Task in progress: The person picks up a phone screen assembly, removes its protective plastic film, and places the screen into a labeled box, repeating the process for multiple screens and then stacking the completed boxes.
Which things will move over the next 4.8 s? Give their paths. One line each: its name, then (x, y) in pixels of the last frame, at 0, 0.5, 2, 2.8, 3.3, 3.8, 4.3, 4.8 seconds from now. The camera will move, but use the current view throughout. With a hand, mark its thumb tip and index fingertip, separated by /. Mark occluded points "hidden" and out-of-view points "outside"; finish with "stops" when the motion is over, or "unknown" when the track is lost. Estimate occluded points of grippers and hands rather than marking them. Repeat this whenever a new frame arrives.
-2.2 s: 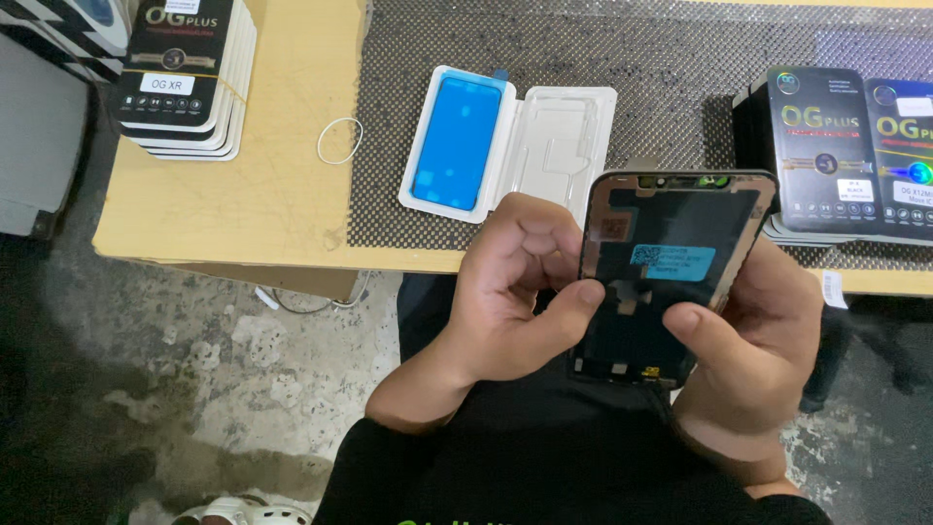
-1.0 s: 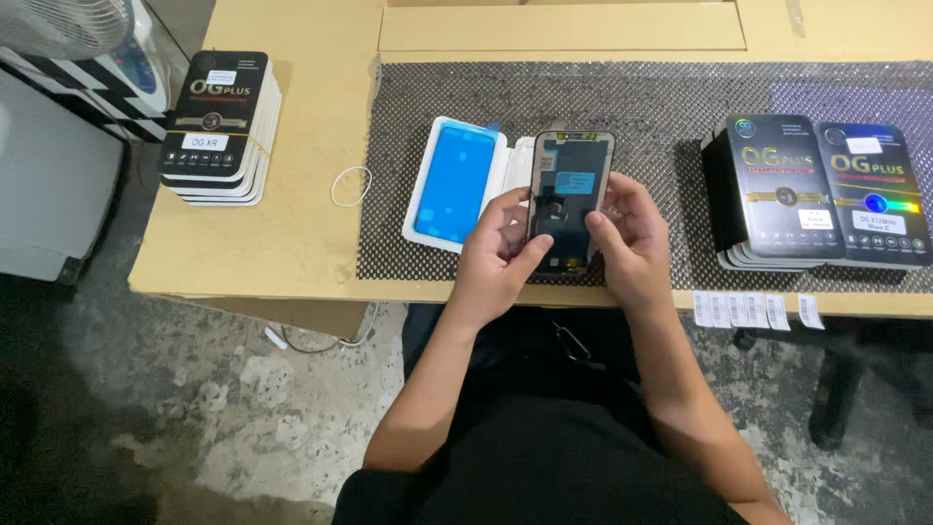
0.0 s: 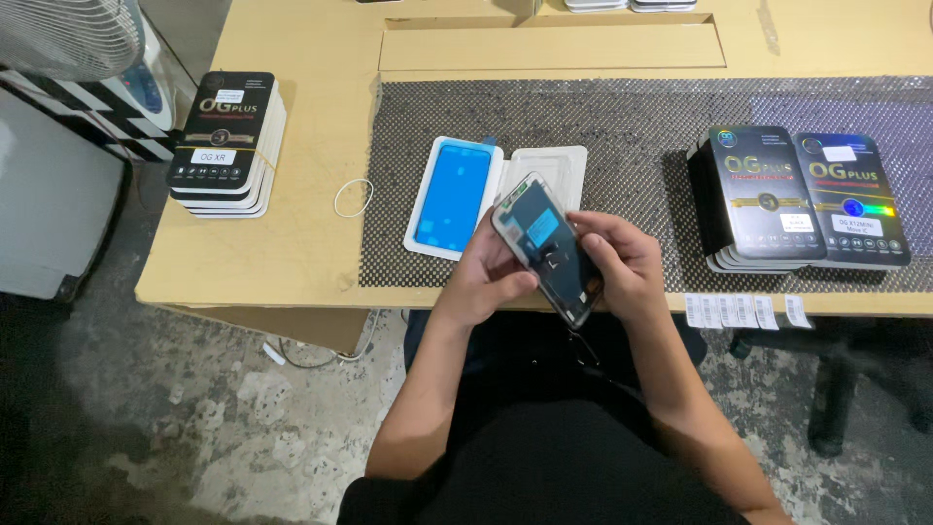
phone screen assembly: (550, 248) (543, 229) (528, 220) (527, 219) (543, 227) (541, 249) (540, 231) (522, 219)
left hand: (534, 283)/(525, 207) (558, 271)/(515, 189) (559, 246)/(505, 200) (552, 241)/(503, 198) (570, 251)/(530, 199) (561, 296)/(522, 194) (508, 221)/(531, 196) (471, 207)/(515, 190)
right hand: (586, 237)/(572, 215) (616, 270)/(612, 218) (556, 315)/(531, 264) (556, 314)/(532, 262) (574, 300)/(558, 241) (612, 294)/(566, 244) (557, 255)/(557, 256) (538, 265)/(534, 266)

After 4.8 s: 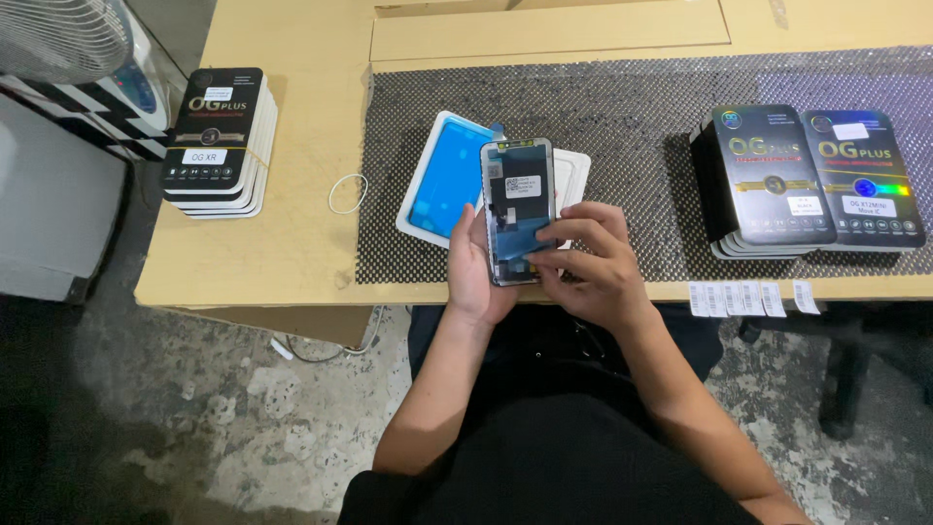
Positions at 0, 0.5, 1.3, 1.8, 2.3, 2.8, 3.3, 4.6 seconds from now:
phone screen assembly: (519, 211) (523, 204) (528, 205) (540, 218) (545, 218) (565, 232) (570, 246) (553, 258)
small white label sticker: (805, 298) (805, 298) (805, 298) (805, 298) (798, 294) (824, 291) (588, 278) (562, 276)
left hand: (467, 200)/(512, 181) (532, 237)/(520, 195) (535, 251)/(525, 203) (552, 267)/(543, 210) (556, 267)/(551, 208) (555, 277)/(575, 221) (545, 291)/(555, 212) (544, 297)/(559, 213)
right hand: (536, 258)/(531, 260) (529, 279)/(528, 277) (556, 281)/(546, 264) (813, 323)/(779, 341) (797, 301)/(786, 316) (833, 299)/(822, 318) (590, 278)/(607, 276) (568, 285)/(568, 280)

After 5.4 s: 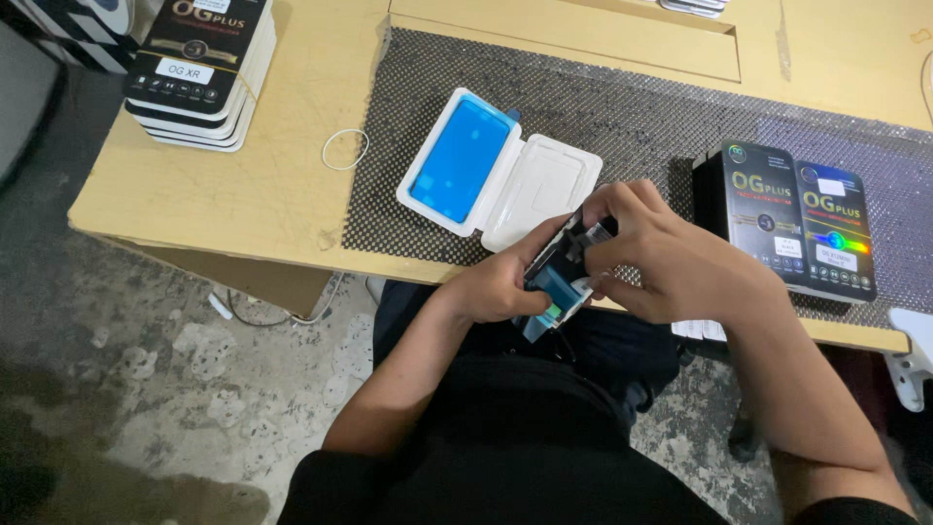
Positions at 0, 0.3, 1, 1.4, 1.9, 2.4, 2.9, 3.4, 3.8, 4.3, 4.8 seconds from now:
phone screen assembly: (569, 262) (569, 263) (567, 264) (580, 249) (575, 230) (572, 228) (574, 226) (591, 238) (588, 235) (594, 247) (577, 228)
small white label sticker: (583, 281) (584, 276) (581, 279) (586, 271) (584, 246) (584, 243) (586, 242) (596, 258) (594, 256) (596, 268) (589, 243)
left hand: (549, 302)/(583, 217) (547, 304)/(583, 219) (550, 304)/(583, 219) (559, 300)/(587, 217) (546, 282)/(557, 199) (553, 289)/(562, 200) (541, 264)/(550, 194) (559, 260)/(579, 218) (561, 255)/(580, 223) (564, 268)/(584, 225) (551, 253)/(571, 212)
right hand: (595, 286)/(604, 294) (591, 286)/(608, 283) (588, 281)/(606, 277) (595, 273)/(639, 230) (578, 259)/(638, 177) (580, 250)/(633, 163) (573, 268)/(630, 189) (610, 207)/(703, 139) (586, 230)/(677, 153) (605, 217)/(642, 159) (577, 255)/(593, 226)

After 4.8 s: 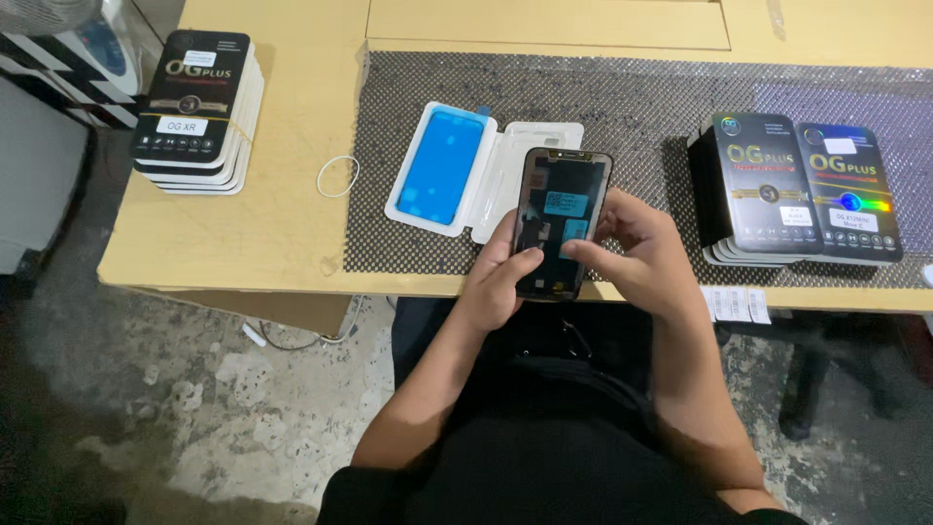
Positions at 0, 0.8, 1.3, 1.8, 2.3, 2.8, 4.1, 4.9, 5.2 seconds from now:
phone screen assembly: (560, 223) (518, 187) (526, 159) (523, 155) (532, 173) (538, 174) (535, 174) stops
small white label sticker: (574, 236) (538, 193) hidden hidden hidden hidden hidden hidden hidden
left hand: (537, 251)/(552, 208) (487, 216)/(502, 155) (505, 192)/(490, 155) (497, 161)/(490, 116) (509, 172)/(507, 137) (516, 167)/(517, 136) (511, 170)/(510, 136) (514, 174)/(509, 154) (516, 183)/(512, 171)
right hand: (564, 250)/(576, 219) (507, 290)/(536, 227) (525, 241)/(536, 208) (536, 249)/(563, 190) (541, 246)/(562, 188) (542, 248)/(553, 197) stops

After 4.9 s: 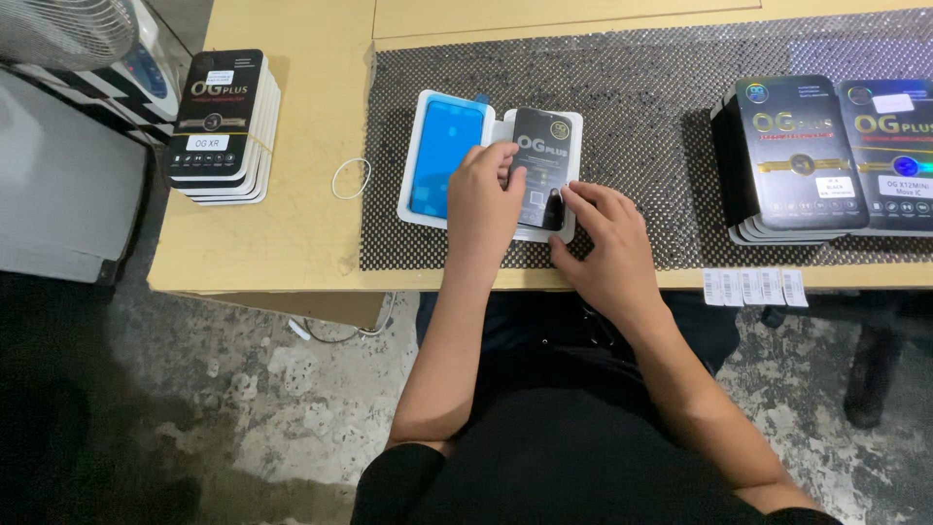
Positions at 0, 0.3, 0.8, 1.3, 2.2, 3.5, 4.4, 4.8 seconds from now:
black OG Plus hinged box with white and blue interior: (490, 168) (492, 169) (491, 167) (494, 163) (499, 156) (502, 157) (526, 161) (544, 165)
left hand: (521, 167)/(515, 146) (523, 175)/(520, 163) (545, 233)/(529, 185) (543, 202)/(534, 154) (545, 183)/(560, 141) (429, 160)/(424, 104) (510, 207)/(490, 167) (526, 221)/(503, 161)
right hand: (554, 242)/(560, 191) (555, 245)/(560, 192) (556, 242)/(558, 196) (555, 244)/(559, 197) (556, 239)/(552, 191) (548, 240)/(554, 189) (556, 245)/(556, 185) (566, 245)/(595, 157)

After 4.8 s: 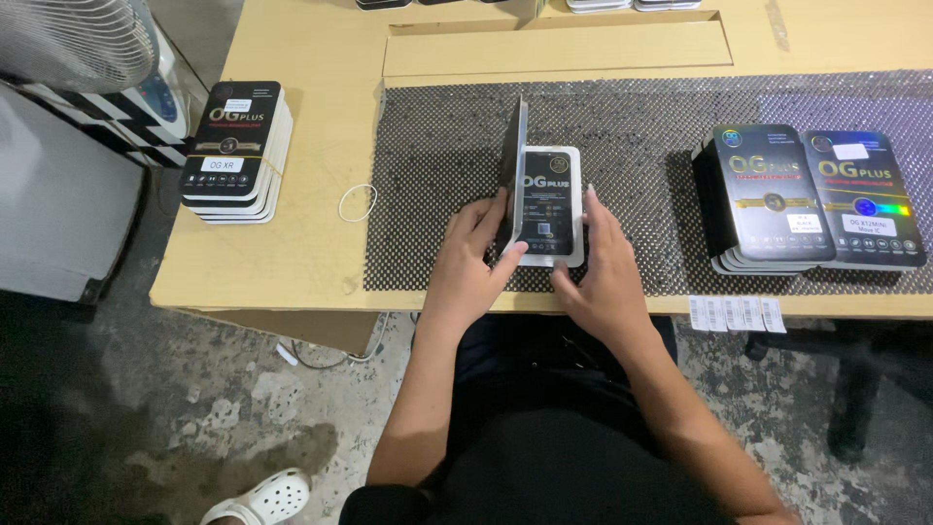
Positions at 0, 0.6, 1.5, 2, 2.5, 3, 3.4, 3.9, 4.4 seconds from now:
black OG Plus hinged box with white and blue interior: (541, 195) (542, 202) (541, 204) (538, 214) (534, 217) (534, 217) (532, 220) (540, 206) (668, 199)
left hand: (525, 246)/(504, 190) (535, 272)/(536, 230) (530, 261)/(532, 231) (521, 268)/(528, 220) (520, 266)/(521, 214) (523, 267)/(514, 206) (523, 267)/(508, 198) (518, 238)/(503, 185) (640, 252)/(638, 224)
right hand: (561, 271)/(588, 190) (575, 273)/(568, 211) (562, 264)/(568, 210) (539, 235)/(556, 182) (533, 228)/(552, 175) (519, 218)/(508, 179) (524, 219)/(518, 177) (530, 205)/(534, 163) (619, 293)/(688, 194)

